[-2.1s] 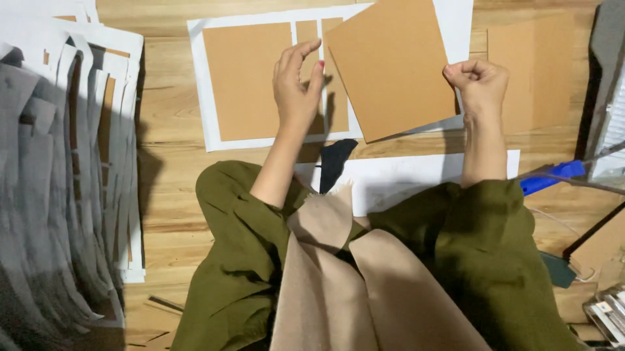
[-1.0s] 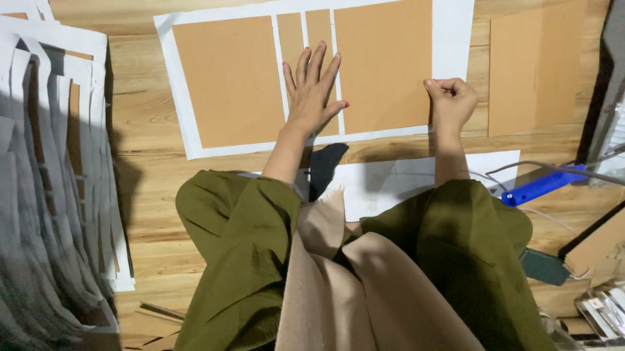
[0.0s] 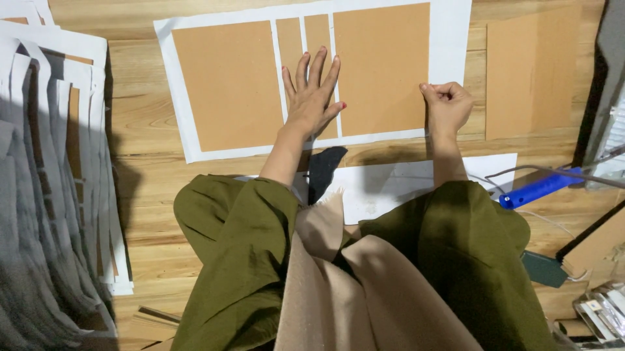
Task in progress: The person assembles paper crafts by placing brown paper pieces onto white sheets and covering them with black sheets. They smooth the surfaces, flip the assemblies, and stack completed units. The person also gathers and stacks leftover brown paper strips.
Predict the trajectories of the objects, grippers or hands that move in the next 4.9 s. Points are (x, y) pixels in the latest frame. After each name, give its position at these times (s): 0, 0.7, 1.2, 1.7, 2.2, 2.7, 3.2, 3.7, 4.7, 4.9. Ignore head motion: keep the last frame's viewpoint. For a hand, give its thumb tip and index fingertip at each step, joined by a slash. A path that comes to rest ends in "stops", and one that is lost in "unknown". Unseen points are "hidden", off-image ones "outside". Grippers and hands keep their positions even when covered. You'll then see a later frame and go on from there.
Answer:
large brown cardboard panel: (383, 70) (382, 70) (383, 66) (383, 66) (382, 66) (381, 68) (374, 69) (378, 56) stops
left hand: (342, 104)/(338, 59) (342, 102)/(338, 59) (341, 115)/(337, 57) (342, 116)/(338, 57) (342, 116)/(338, 57) (340, 117)/(336, 59) (337, 119)/(329, 57) (337, 121)/(330, 59) (300, 114)/(288, 31) (297, 121)/(293, 40)
right hand: (423, 84)/(430, 94) (422, 85)/(429, 94) (422, 84)/(430, 81) (422, 85)/(430, 81) (422, 85)/(429, 81) (421, 88)/(427, 83) (422, 96)/(429, 78) (372, 60)/(402, 28) (323, 67)/(344, 22) (316, 83)/(334, 41)

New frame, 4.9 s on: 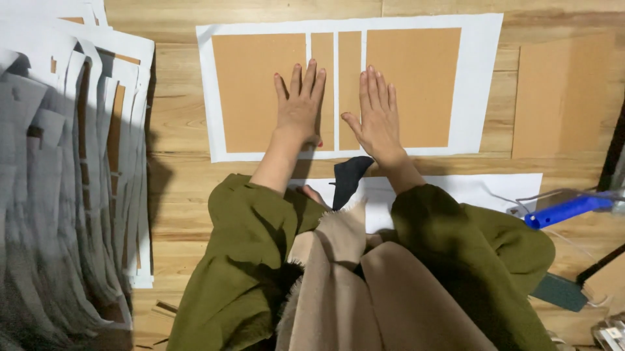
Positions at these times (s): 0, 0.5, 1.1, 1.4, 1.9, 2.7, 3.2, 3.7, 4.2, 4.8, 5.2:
large brown cardboard panel: (410, 89) (410, 89) (409, 122) (481, 54) hidden hidden hidden hidden hidden hidden hidden
black and white cover sheet: (348, 90) (348, 90) (347, 123) (362, 37) (368, 82) stops
small black cloth: (349, 177) (349, 177) (349, 177) (349, 177) (349, 177) (352, 62) (317, 12) (366, 89) (472, 89) (512, 65) (241, 41)
left hand: (319, 146)/(322, 69) (254, 63)/(265, 9) (241, 98)/(237, 58) (191, 16)/outside (286, 153)/(284, 126) (321, 155)/(293, 89) (323, 158)/(294, 91) (314, 158)/(292, 90) (281, 157)/(281, 112) (258, 147)/(245, 114) (261, 155)/(244, 120)
right hand: (342, 112)/(363, 74) (428, 56)/(434, 21) (467, 70)/(467, 39) outside (377, 182)/(383, 157) (353, 94)/(341, 80) (317, 62)/(306, 33) (353, 132)/(354, 99) (432, 116)/(455, 89) (472, 64)/(509, 58) (247, 96)/(238, 54)

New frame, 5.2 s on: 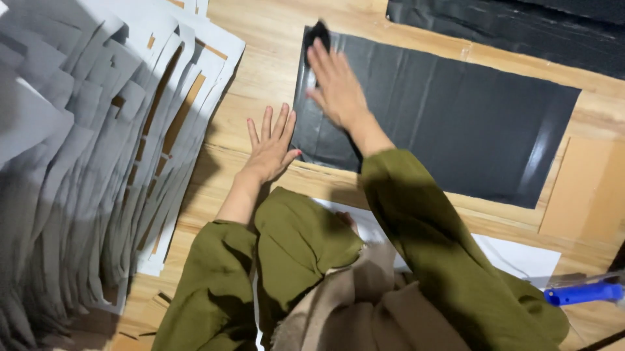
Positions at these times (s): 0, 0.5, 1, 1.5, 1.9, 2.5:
black and white cover sheet: (430, 117) (430, 117) (430, 117) (430, 117) (456, 97) (481, 90)
small black cloth: (317, 39) (540, 143) (457, 43) (431, 209) (414, 231) (414, 231)
left hand: (300, 150)/(294, 113) (293, 142)/(285, 103) (296, 136)/(290, 97) (302, 100)/(282, 66) (327, 45)/(334, 13) outside/(342, 0)
right hand: (304, 91)/(308, 50) (507, 152)/(540, 139) (429, 79)/(458, 47) (466, 187)/(472, 193) (560, 105)/(577, 78) (620, 73)/(618, 61)

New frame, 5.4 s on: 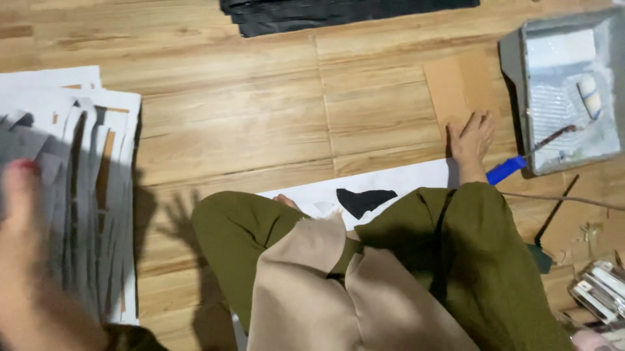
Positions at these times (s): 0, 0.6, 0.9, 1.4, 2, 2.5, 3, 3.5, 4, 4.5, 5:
brown cardboard panel with slit marks: (462, 96) (464, 96) (475, 109) (472, 105) (469, 104) (439, 102) (426, 94) (413, 96) (412, 87) stops
left hand: (81, 153)/(24, 123) (363, 157)/(353, 136) (362, 152)/(345, 128) (367, 152)/(346, 123) (374, 154)/(355, 125) (373, 152)/(356, 127) (367, 143)/(363, 125) (362, 142)/(357, 129) (358, 140)/(353, 129) (350, 130)/(346, 121) (348, 121)/(346, 113)
right hand: (446, 125)/(474, 111) (456, 135)/(487, 119) (477, 132)/(522, 113) (478, 126)/(517, 114) (478, 125)/(510, 116) (483, 113)/(493, 113) (479, 115)/(479, 107) (464, 117)/(460, 109) (419, 187)/(423, 149) outside outside

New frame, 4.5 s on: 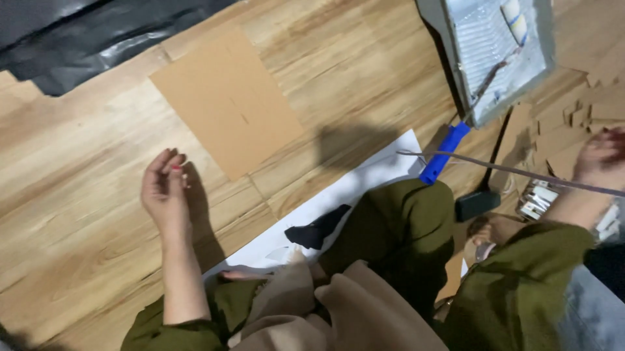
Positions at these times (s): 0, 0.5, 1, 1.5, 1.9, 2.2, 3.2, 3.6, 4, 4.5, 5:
bundle of brown cardboard strips: hidden (510, 141) (566, 140) (355, 173) (193, 178) (162, 142) (145, 133) (145, 136) (160, 125) (190, 124) (162, 125)
brown cardboard strip: hidden hidden hidden hidden hidden hidden (123, 96) (114, 114) stops
brown cardboard strip: hidden hidden hidden hidden hidden hidden hidden hidden (186, 116) (224, 73) (208, 76)
left hand: (175, 165)/(167, 154) (158, 166)/(152, 154) (158, 164)/(155, 153) (146, 150)/(145, 132) (84, 165)/(75, 149) (146, 141)/(180, 118) (154, 127)/(149, 117) (149, 128)/(146, 124) (175, 120)/(174, 117) (189, 122)/(187, 113) (173, 120)/(169, 114)
right hand: outside (504, 151)/(514, 157) (567, 143)/(560, 157) (344, 201)/(352, 191) (223, 208)/(228, 169) (185, 164)/(174, 134) (220, 111)/(234, 84) (207, 130)/(216, 95) (209, 134)/(208, 116) (238, 87)/(240, 67) (202, 136)/(205, 132)

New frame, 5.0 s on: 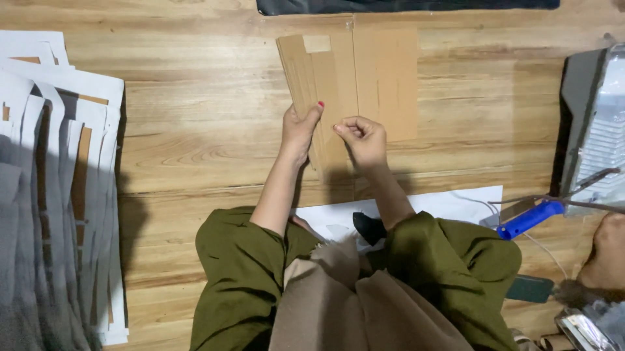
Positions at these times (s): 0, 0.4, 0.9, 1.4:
bundle of brown cardboard strips: (308, 102) (288, 100) (305, 102) (276, 96)
brown cardboard strip: (329, 112) (400, 81) (384, 80) (384, 80)
brown cardboard strip: hidden hidden (328, 108) (408, 83)
left hand: (320, 102)/(317, 97) (299, 86)/(295, 87) (319, 95)/(310, 90) (283, 91)/(283, 89)
right hand: (334, 127)/(337, 125) (409, 88)/(412, 85) (397, 83)/(404, 77) (418, 88)/(420, 84)

